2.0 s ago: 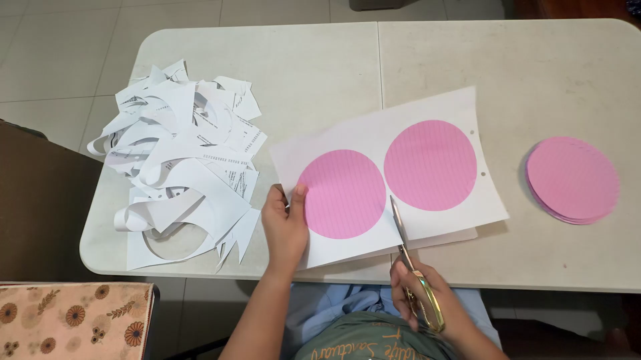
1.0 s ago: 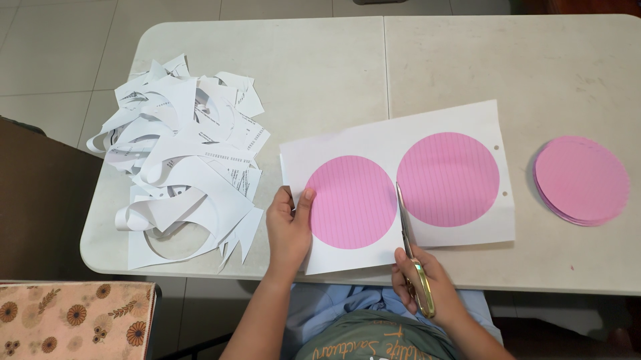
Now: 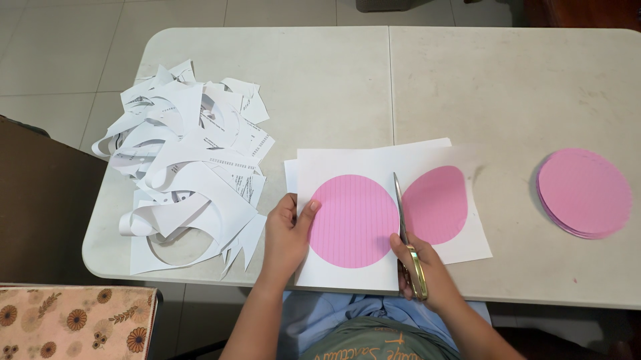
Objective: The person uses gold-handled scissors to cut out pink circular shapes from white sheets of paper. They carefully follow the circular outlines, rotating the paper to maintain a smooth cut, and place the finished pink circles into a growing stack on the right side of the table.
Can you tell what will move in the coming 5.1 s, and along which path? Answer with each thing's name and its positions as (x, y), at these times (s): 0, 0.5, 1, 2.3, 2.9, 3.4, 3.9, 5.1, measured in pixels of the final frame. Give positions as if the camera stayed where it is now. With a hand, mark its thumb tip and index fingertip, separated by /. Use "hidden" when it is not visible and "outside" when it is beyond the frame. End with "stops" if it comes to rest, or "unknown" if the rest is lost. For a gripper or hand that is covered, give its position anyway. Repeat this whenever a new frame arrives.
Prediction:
gold-handled scissors: (407, 240) (400, 224) (398, 219) (416, 248) (415, 251) (414, 250) (412, 249) (405, 248)
white paper with pink circle: (354, 221) (347, 219) (341, 224) (351, 186) (353, 191) (351, 194) (351, 195) (347, 189)
left hand: (318, 202)/(318, 205) (313, 200)/(312, 202) (308, 205)/(305, 210) (360, 230)/(348, 214) (366, 237)/(361, 230) (368, 241)/(365, 237) (366, 239)/(360, 232) (358, 230)/(349, 220)
right hand: (392, 238)/(388, 251) (386, 220)/(384, 236) (382, 215)/(379, 231) (395, 253)/(398, 255) (392, 263)/(387, 246) (395, 262)/(389, 248) (395, 257)/(391, 252) (385, 252)/(390, 252)

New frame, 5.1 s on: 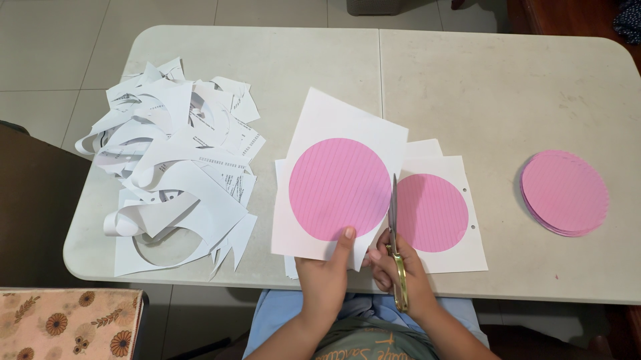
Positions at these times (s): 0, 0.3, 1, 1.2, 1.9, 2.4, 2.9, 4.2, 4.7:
white paper with pink circle: (340, 189) (345, 191) (349, 193) (348, 193) (343, 184) (352, 187) (349, 187) (342, 194) (340, 195)
left hand: (350, 230)/(341, 220) (355, 234)/(349, 226) (357, 236)/(354, 229) (357, 237)/(354, 228) (343, 229)/(337, 218) (343, 224)/(334, 212) (339, 222)/(333, 212) (367, 232)/(388, 252) (366, 234)/(383, 232)
right hand: (376, 252)/(380, 252) (386, 243)/(383, 253) (391, 240)/(382, 247) (390, 241)/(380, 248) (385, 241)/(385, 253) (390, 239)/(383, 245) (388, 237)/(381, 246) (385, 245)/(374, 250) (385, 243)/(371, 243)

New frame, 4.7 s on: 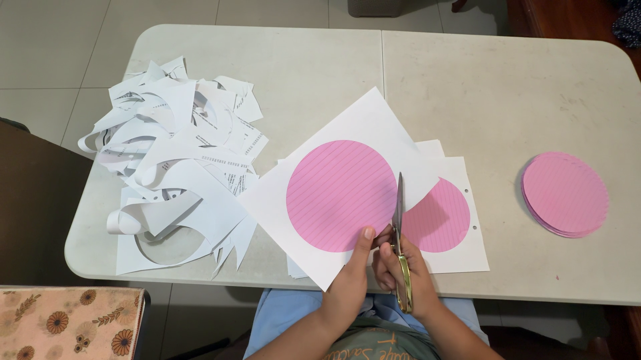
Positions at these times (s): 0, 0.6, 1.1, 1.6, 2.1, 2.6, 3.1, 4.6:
left hand: (368, 234)/(384, 233) (370, 234)/(378, 241) (366, 237)/(374, 241) (361, 236)/(366, 234) (368, 229)/(370, 224) stops

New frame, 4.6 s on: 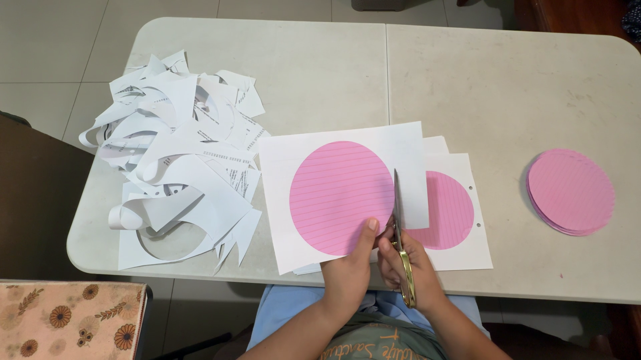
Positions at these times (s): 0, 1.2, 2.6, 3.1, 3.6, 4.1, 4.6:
right hand: (385, 240)/(379, 248) (381, 245)/(374, 251) (383, 245)/(375, 247) (389, 245)/(382, 251) (386, 244)/(379, 252) (384, 246)/(376, 249) (394, 248)/(391, 260)

